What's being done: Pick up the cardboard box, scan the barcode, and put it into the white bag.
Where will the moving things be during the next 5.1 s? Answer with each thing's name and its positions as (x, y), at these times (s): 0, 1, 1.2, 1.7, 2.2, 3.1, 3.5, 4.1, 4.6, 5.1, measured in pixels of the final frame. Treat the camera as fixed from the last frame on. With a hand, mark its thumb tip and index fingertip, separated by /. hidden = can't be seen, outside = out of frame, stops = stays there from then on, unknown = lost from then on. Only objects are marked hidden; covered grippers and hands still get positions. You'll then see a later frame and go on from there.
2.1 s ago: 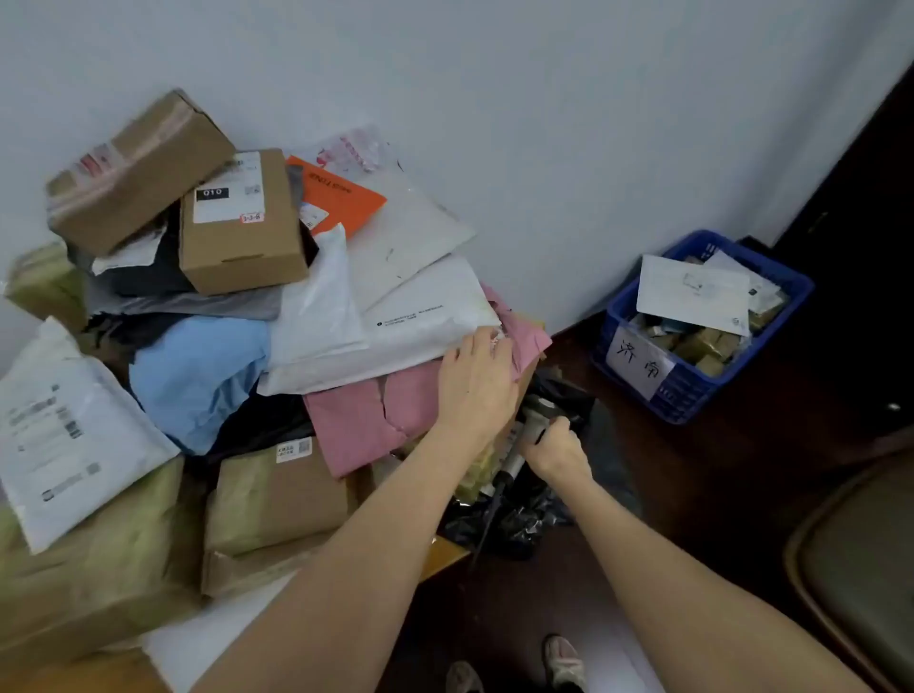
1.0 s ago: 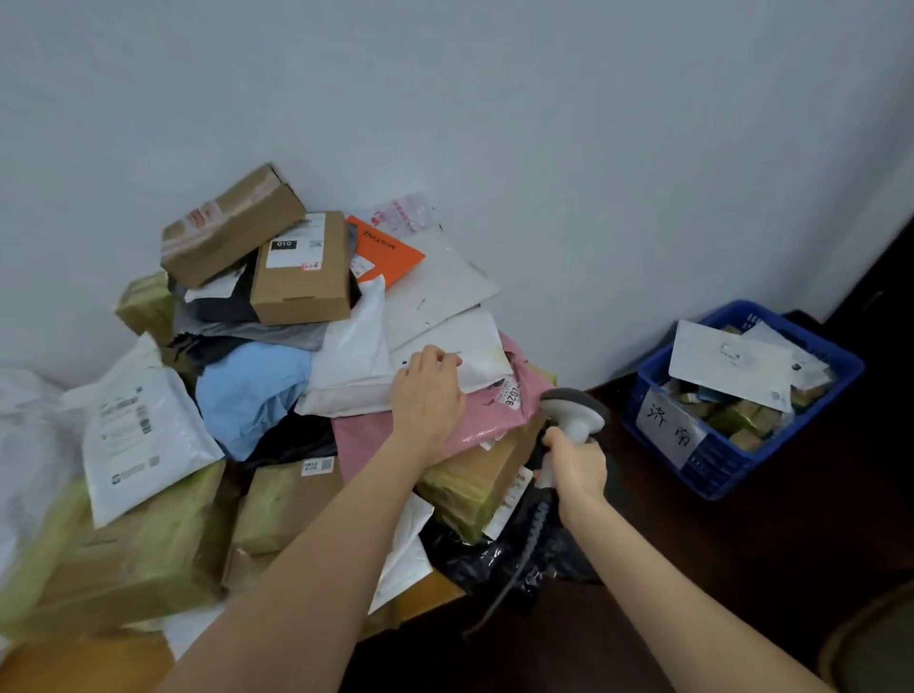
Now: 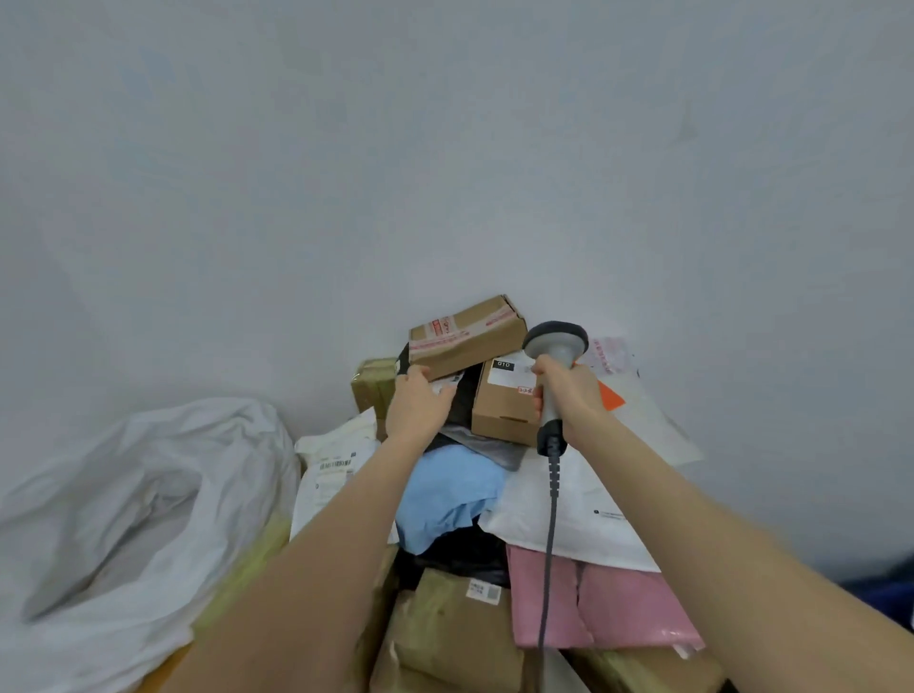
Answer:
gray handheld barcode scanner: (554, 360) (556, 325) (564, 328) (550, 396) (507, 431) (478, 403) (476, 469) (423, 588) (397, 605) (356, 606)
cardboard box with red-printed tape: (466, 336) (457, 310) (435, 302) (434, 405) (396, 427) (366, 388) (378, 421) (386, 467) (375, 471) (356, 473)
left hand: (451, 381)/(428, 370) (412, 328)/(406, 330) (390, 341)/(372, 314) (359, 433)/(386, 396) (322, 441)/(356, 408) (360, 418)/(350, 397) (319, 447)/(325, 439) (314, 479)/(320, 460) (304, 487)/(309, 465) (286, 489)/(292, 468)
right hand: (534, 371)/(537, 383) (536, 330)/(538, 335) (539, 323)/(539, 337) (497, 375)/(513, 391) (451, 426)/(461, 429) (428, 408)/(460, 400) (435, 470)/(449, 479) (374, 593)/(388, 625) (357, 609)/(365, 671) (314, 609)/(315, 662)

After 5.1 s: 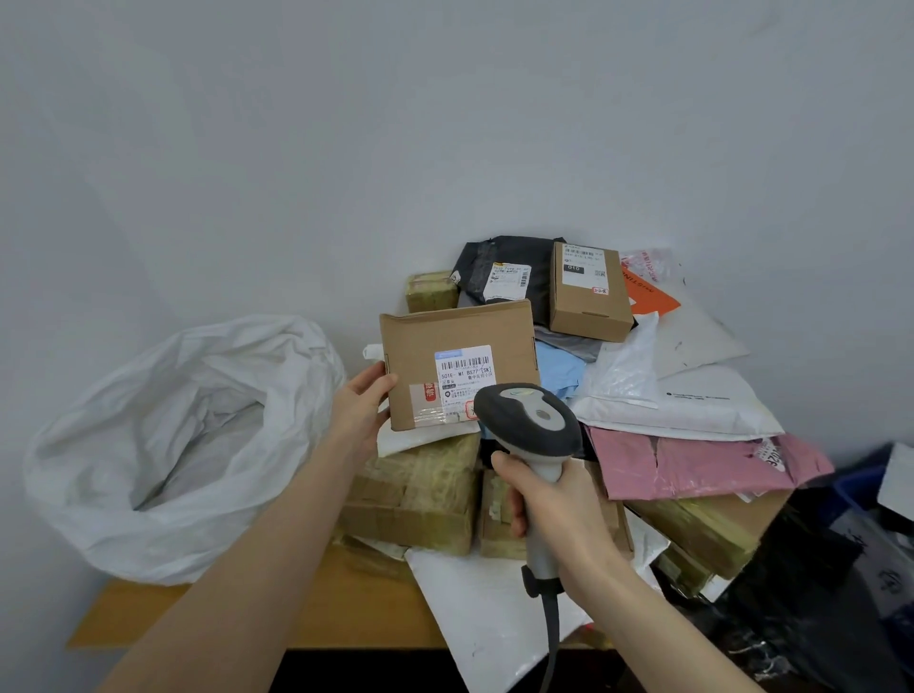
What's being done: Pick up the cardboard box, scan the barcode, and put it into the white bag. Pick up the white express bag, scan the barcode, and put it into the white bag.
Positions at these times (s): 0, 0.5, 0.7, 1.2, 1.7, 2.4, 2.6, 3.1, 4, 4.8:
gray handheld barcode scanner: (534, 449) (377, 390) (316, 372) (254, 379) (275, 379) (351, 364) (411, 363) (465, 378) (383, 409) (379, 409)
cardboard box with red-printed tape: (458, 364) (318, 374) (222, 379) (181, 409) (222, 433) (214, 445) stops
white padded express bag: (403, 433) (403, 433) (403, 433) (403, 433) (403, 433) (403, 433) (408, 388) (419, 382) (379, 375) (371, 377)
left hand: (395, 379)/(393, 363) (264, 402)/(252, 402) (181, 407)/(159, 412) (174, 433)/(156, 445) (235, 456)/(247, 453) (316, 383)/(306, 371) (390, 390)/(365, 378) (383, 400)/(371, 403) (332, 394)/(329, 396) (324, 396)/(322, 398)
right hand: (492, 456)/(507, 492) (339, 396)/(345, 411) (280, 376)/(290, 387) (231, 381)/(236, 391) (254, 380)/(259, 388) (328, 361)/(329, 374) (383, 358)/(386, 370) (437, 369)/(443, 383) (351, 411)/(360, 436) (346, 412)/(353, 441)

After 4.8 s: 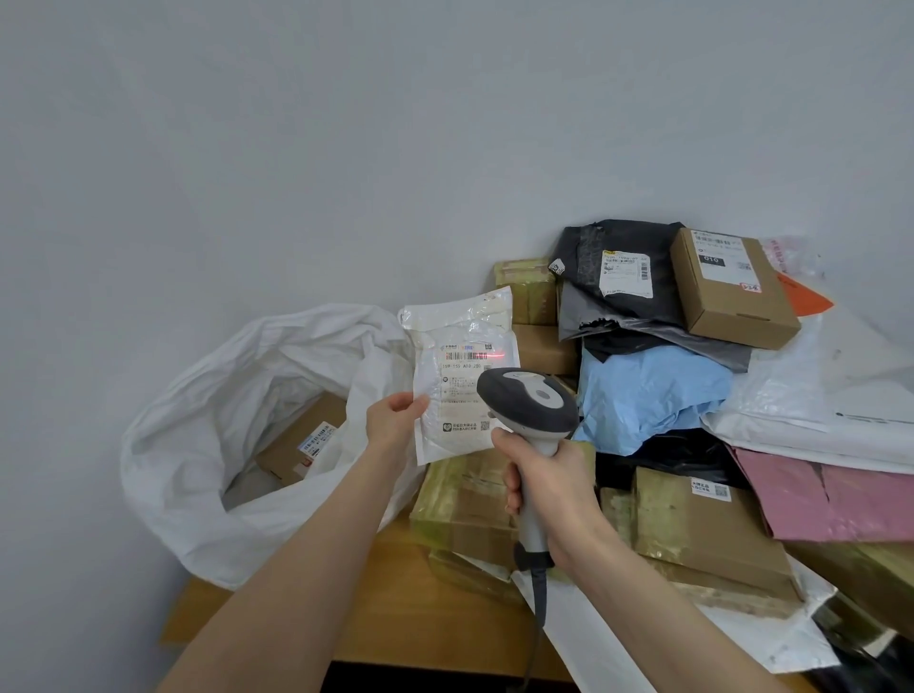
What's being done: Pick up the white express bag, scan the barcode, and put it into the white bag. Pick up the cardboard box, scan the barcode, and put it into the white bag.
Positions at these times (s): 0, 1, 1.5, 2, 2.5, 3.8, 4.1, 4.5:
gray handheld barcode scanner: (533, 432) (364, 366) (375, 366) (413, 365) (597, 362) (789, 308) (701, 329) (628, 384)
white padded express bag: (464, 376) (284, 412) (315, 400) stops
cardboard box with 010 label: (733, 286) (733, 286) (733, 286) (733, 286) (733, 286) (647, 272) (580, 314) (521, 375)
left hand: (426, 400)/(421, 400) (255, 431)/(252, 439) (308, 415)/(281, 410) (355, 375)/(342, 362) (504, 356)/(489, 339) (639, 296)/(626, 297) (565, 360)/(556, 331) (501, 398)/(495, 386)
right hand: (491, 432)/(504, 468) (338, 371)/(345, 380) (352, 372)/(357, 378) (387, 364)/(392, 373) (561, 357)/(570, 375) (746, 296)/(754, 306) (668, 316)/(668, 317) (591, 380)/(596, 381)

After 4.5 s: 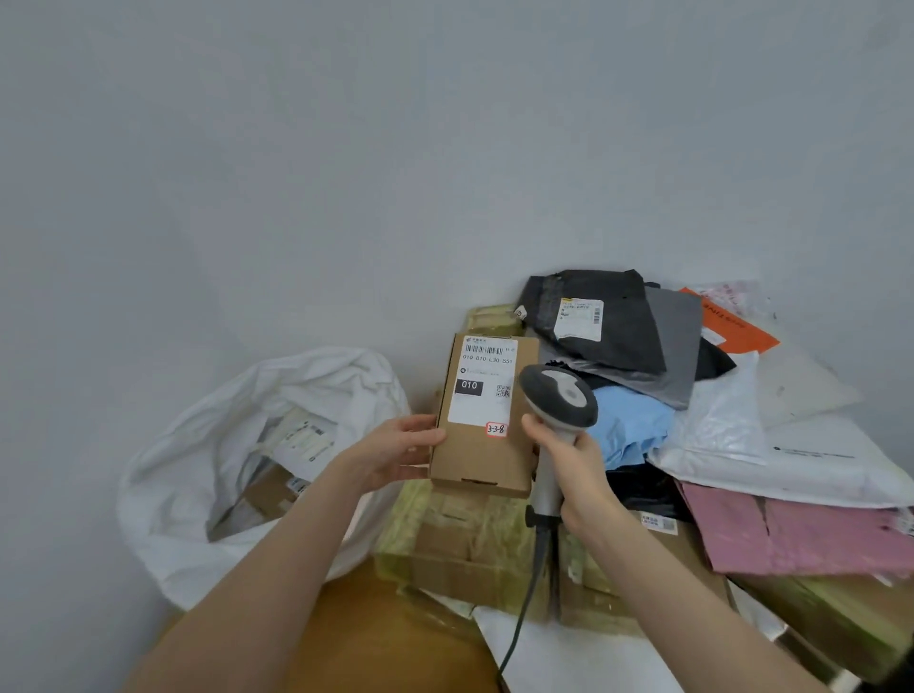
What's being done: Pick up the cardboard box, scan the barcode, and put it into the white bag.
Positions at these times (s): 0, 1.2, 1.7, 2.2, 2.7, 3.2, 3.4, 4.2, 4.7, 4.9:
gray handheld barcode scanner: (557, 420) (529, 463) (527, 463) (467, 426) (321, 405) (318, 412) (320, 418) (398, 450) (636, 461) (706, 413)
cardboard box with 010 label: (487, 413) (481, 441) (478, 438) (420, 419) (268, 438) (287, 453) (289, 457) (259, 480) stops
left hand: (448, 434)/(449, 423) (453, 484)/(437, 455) (449, 483)/(433, 452) (395, 468)/(384, 445) (240, 449)/(236, 439) (284, 466)/(269, 424) (291, 471)/(286, 437) (333, 462)/(328, 429) (529, 443)/(518, 405) (586, 411)/(577, 372)
right hand: (521, 417)/(531, 417) (490, 466)/(489, 489) (489, 471)/(492, 496) (431, 428)/(435, 440) (294, 408)/(303, 414) (297, 416)/(301, 421) (299, 422)/(304, 426) (369, 453)/(372, 463) (596, 458)/(601, 467) (664, 407)/(672, 419)

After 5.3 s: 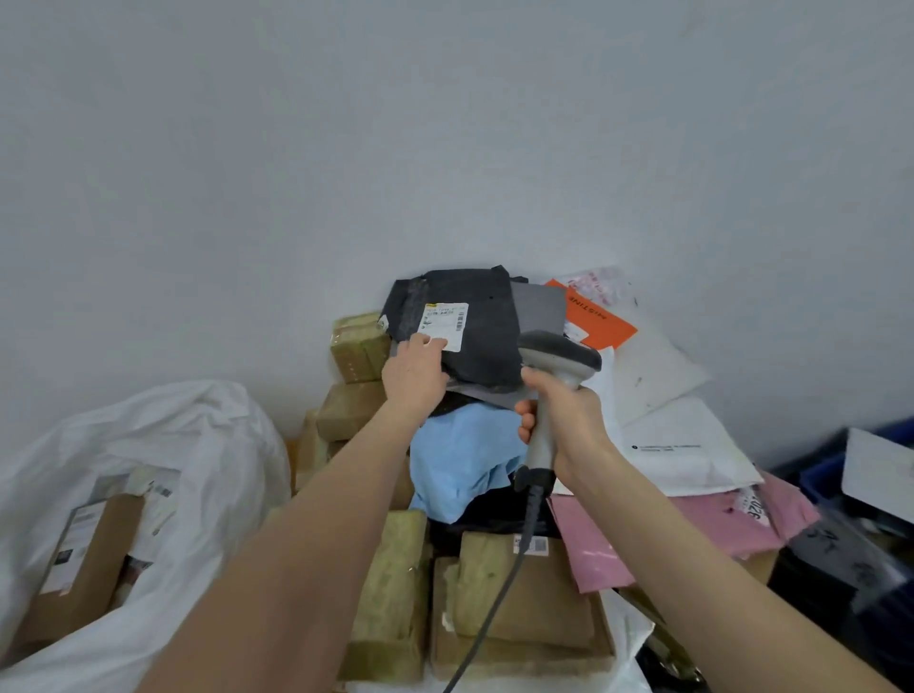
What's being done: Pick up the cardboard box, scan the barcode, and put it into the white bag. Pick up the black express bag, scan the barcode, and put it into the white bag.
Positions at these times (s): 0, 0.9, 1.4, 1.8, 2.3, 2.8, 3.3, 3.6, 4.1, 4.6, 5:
gray handheld barcode scanner: (554, 379) (531, 410) (523, 421) (515, 488) (510, 506) (508, 523) (516, 541) (518, 551) (518, 556) (437, 529) (235, 491)
black express bag: (457, 324) (453, 388) (439, 393) (428, 405) (422, 412) (416, 419) (413, 428) (411, 434) (407, 437) (345, 437) (98, 446)
left hand: (443, 368)/(440, 337) (410, 409)/(392, 436) (410, 415)/(400, 424) (391, 443)/(387, 454) (385, 455)/(380, 455) (378, 461)/(372, 459) (375, 474)/(371, 470) (374, 480)/(372, 481) (368, 483)/(365, 477) (305, 483)/(301, 484) (24, 482)/(27, 484)
right hand: (520, 373)/(525, 387) (497, 406)/(503, 411) (489, 420)/(491, 433) (477, 494)/(481, 515) (469, 517)/(474, 541) (465, 539)/(477, 567) (470, 553)/(478, 579) (471, 566)/(482, 590) (472, 574)/(484, 603) (390, 546)/(400, 565) (188, 510)/(203, 519)

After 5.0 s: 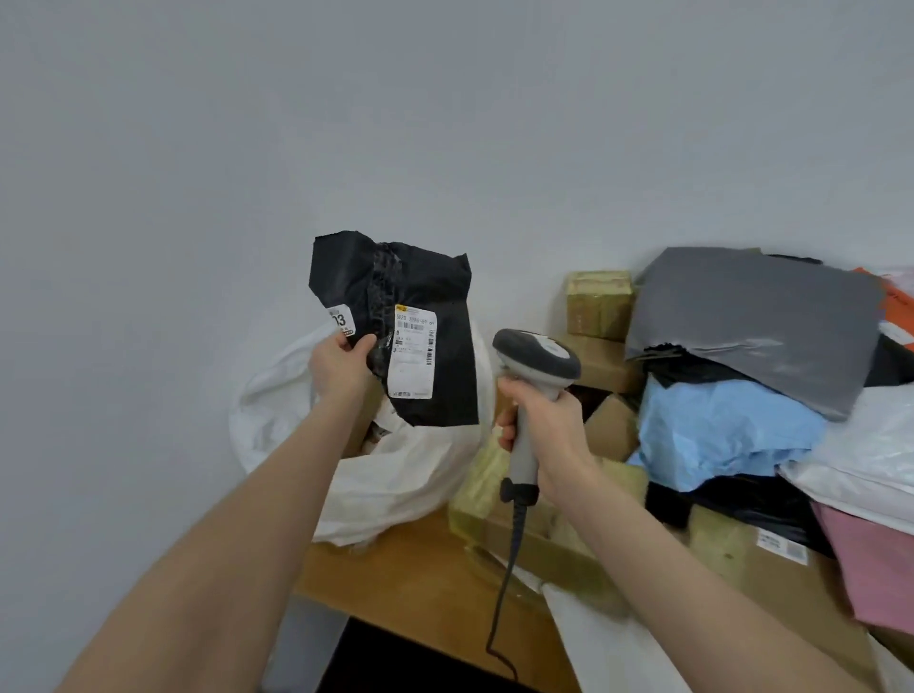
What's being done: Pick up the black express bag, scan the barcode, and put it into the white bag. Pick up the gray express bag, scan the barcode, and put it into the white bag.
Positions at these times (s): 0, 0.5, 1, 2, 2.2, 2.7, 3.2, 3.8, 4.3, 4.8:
gray handheld barcode scanner: (533, 381) (429, 373) (443, 376) (764, 443) (891, 420) outside outside (887, 396) (870, 420) (862, 408)
black express bag: (403, 326) (357, 405) (352, 411) stops
gray express bag: (757, 317) (757, 317) (757, 317) (757, 317) (757, 317) (710, 328) (713, 242) (641, 366) (640, 408) (666, 433)
left hand: (368, 335)/(366, 338) (342, 414)/(322, 415) (380, 448)/(378, 411) (640, 397)/(630, 367) (707, 386)/(703, 352) (767, 367)/(729, 335) (705, 236)/(708, 244) (585, 314)/(637, 336) (585, 393)/(535, 384) (654, 368)/(619, 400)
right hand: (497, 384)/(503, 396) (406, 376)/(409, 382) (422, 377)/(426, 382) (716, 418)/(719, 439) (835, 394)/(838, 414) (886, 360)/(887, 377) (892, 330)/(886, 351) (806, 406)/(832, 401) (797, 433)/(823, 418) (782, 432)/(801, 412)

